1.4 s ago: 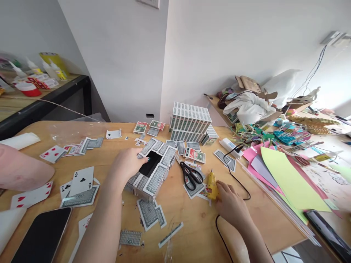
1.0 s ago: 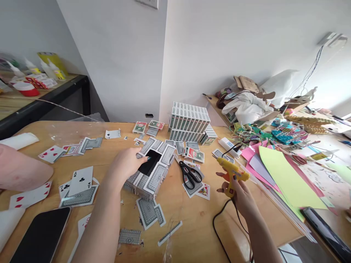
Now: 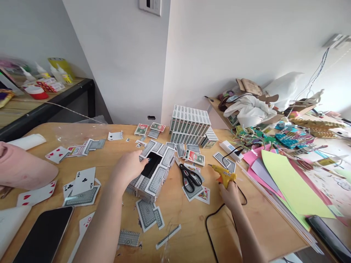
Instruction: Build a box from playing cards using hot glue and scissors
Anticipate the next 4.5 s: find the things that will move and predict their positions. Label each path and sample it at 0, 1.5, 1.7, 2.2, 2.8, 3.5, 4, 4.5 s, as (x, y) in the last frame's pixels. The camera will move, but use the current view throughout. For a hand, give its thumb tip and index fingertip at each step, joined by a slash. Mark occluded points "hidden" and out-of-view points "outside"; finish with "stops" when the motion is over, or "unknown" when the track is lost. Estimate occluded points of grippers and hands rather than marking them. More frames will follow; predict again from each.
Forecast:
playing-card box with rectangular opening: (153, 170) (151, 175) (151, 174) (155, 178) stops
black-handled scissors: (188, 174) (199, 180) (197, 180) (186, 184) (175, 188) (174, 186) (173, 184) (175, 187)
left hand: (147, 158)/(145, 156) (148, 154)/(150, 156) (149, 154)/(150, 156) (153, 159)/(154, 145) (152, 161)/(155, 151) stops
right hand: (221, 182)/(222, 183) (203, 186)/(197, 193) (202, 186)/(193, 195) (196, 188)/(180, 203) (173, 184)/(168, 207) (171, 182)/(166, 201) (172, 179)/(165, 200) (170, 183)/(168, 201)

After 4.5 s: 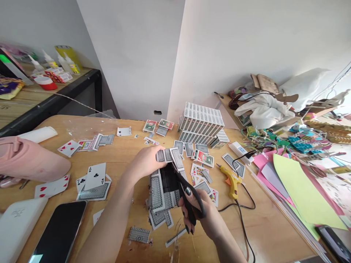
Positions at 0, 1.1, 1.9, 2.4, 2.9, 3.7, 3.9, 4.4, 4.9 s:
playing-card box with rectangular opening: (167, 181) (166, 172) (168, 172) (168, 172) (169, 173) (164, 175) (163, 176) (165, 174) (165, 174)
yellow hot glue gun: (232, 179) (232, 179) (230, 176) (228, 175) (213, 172) (172, 165) (167, 170) (160, 170) (163, 169)
black-handled scissors: (186, 190) (201, 187) (196, 201) stops
left hand: (165, 162)/(167, 153) (151, 155)/(156, 143) (151, 153)/(154, 153) (151, 150)/(152, 152) (151, 151)/(151, 152) (150, 151)/(154, 150) stops
right hand: (185, 189)/(181, 206) (200, 193)/(203, 191) (231, 187)/(233, 176) (228, 183)/(234, 172) unknown

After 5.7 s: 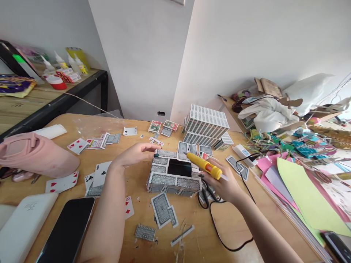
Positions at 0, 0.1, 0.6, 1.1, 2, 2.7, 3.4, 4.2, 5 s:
yellow hot glue gun: (205, 166) (213, 166) (249, 182) (229, 192) (235, 189) stops
left hand: (158, 154)/(162, 148) (160, 154)/(162, 149) (160, 155)/(162, 150) (160, 154)/(162, 148) (162, 154)/(164, 151) (164, 154)/(164, 153) (166, 154)/(164, 153) (161, 154)/(163, 150) (171, 158)/(178, 158)
right hand: (201, 172)/(204, 174) (209, 171)/(210, 174) (241, 185)/(239, 185) (233, 199)/(230, 188) (165, 161)/(164, 153) (169, 159)/(169, 154) (169, 161)/(167, 155) (179, 163)/(177, 162) (213, 191)/(209, 187)

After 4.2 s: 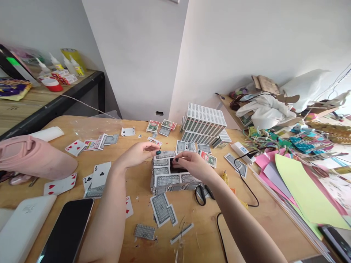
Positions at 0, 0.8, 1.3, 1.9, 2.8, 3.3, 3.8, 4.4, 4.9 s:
playing-card box with rectangular opening: (174, 172) (178, 171) (177, 170) (179, 171) (172, 163) stops
black-handled scissors: (202, 193) (203, 190) (203, 187) (209, 182) (202, 173) (186, 175) (180, 177) (180, 172) (183, 174)
left hand: (159, 153)/(161, 150) (169, 157)/(176, 157) (167, 158)/(169, 149) (164, 189)/(162, 150) (152, 149)/(153, 145) (151, 146)/(157, 147) (151, 147)/(154, 152) stops
right hand: (177, 162)/(175, 161) (212, 189)/(208, 185) (209, 187)/(206, 182) (211, 185)/(218, 184) (207, 174)/(203, 175) (185, 171)/(186, 179) (176, 173)/(181, 175) (176, 167)/(180, 173) (184, 171)/(185, 180)

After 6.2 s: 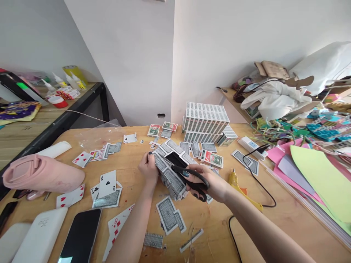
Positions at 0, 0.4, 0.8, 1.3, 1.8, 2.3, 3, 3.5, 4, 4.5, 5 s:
black-handled scissors: (186, 178) (186, 177) (190, 182) (194, 182) (194, 182) (194, 183) (190, 189) (185, 189) (186, 190) (187, 188) (189, 186)
right hand: (184, 174)/(188, 179) (180, 179)/(187, 178) (183, 184)/(185, 184) (191, 188)/(189, 188) (191, 188)/(184, 180) (189, 191)/(185, 182) (189, 200)/(190, 191) (189, 198)/(190, 188) (191, 199)/(189, 189) (192, 196)/(192, 187) (194, 193)/(191, 185)

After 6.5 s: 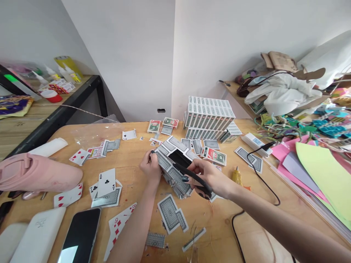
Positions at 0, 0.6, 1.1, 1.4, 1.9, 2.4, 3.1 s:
black-handled scissors: (191, 176) (192, 176) (198, 176) (225, 184) (253, 194) (244, 195) (233, 200)
left hand: (152, 154)/(158, 151) (153, 154)/(157, 151) (157, 155)/(161, 151) (157, 155)/(160, 150) (159, 157)/(163, 151) (161, 162)/(160, 148) (165, 167)/(158, 151)
right hand: (184, 180)/(191, 174) (185, 180)/(188, 176) (193, 178)/(201, 183) (232, 181)/(225, 189) (266, 195)/(249, 198) (255, 197)/(241, 196) (246, 210)/(231, 206)

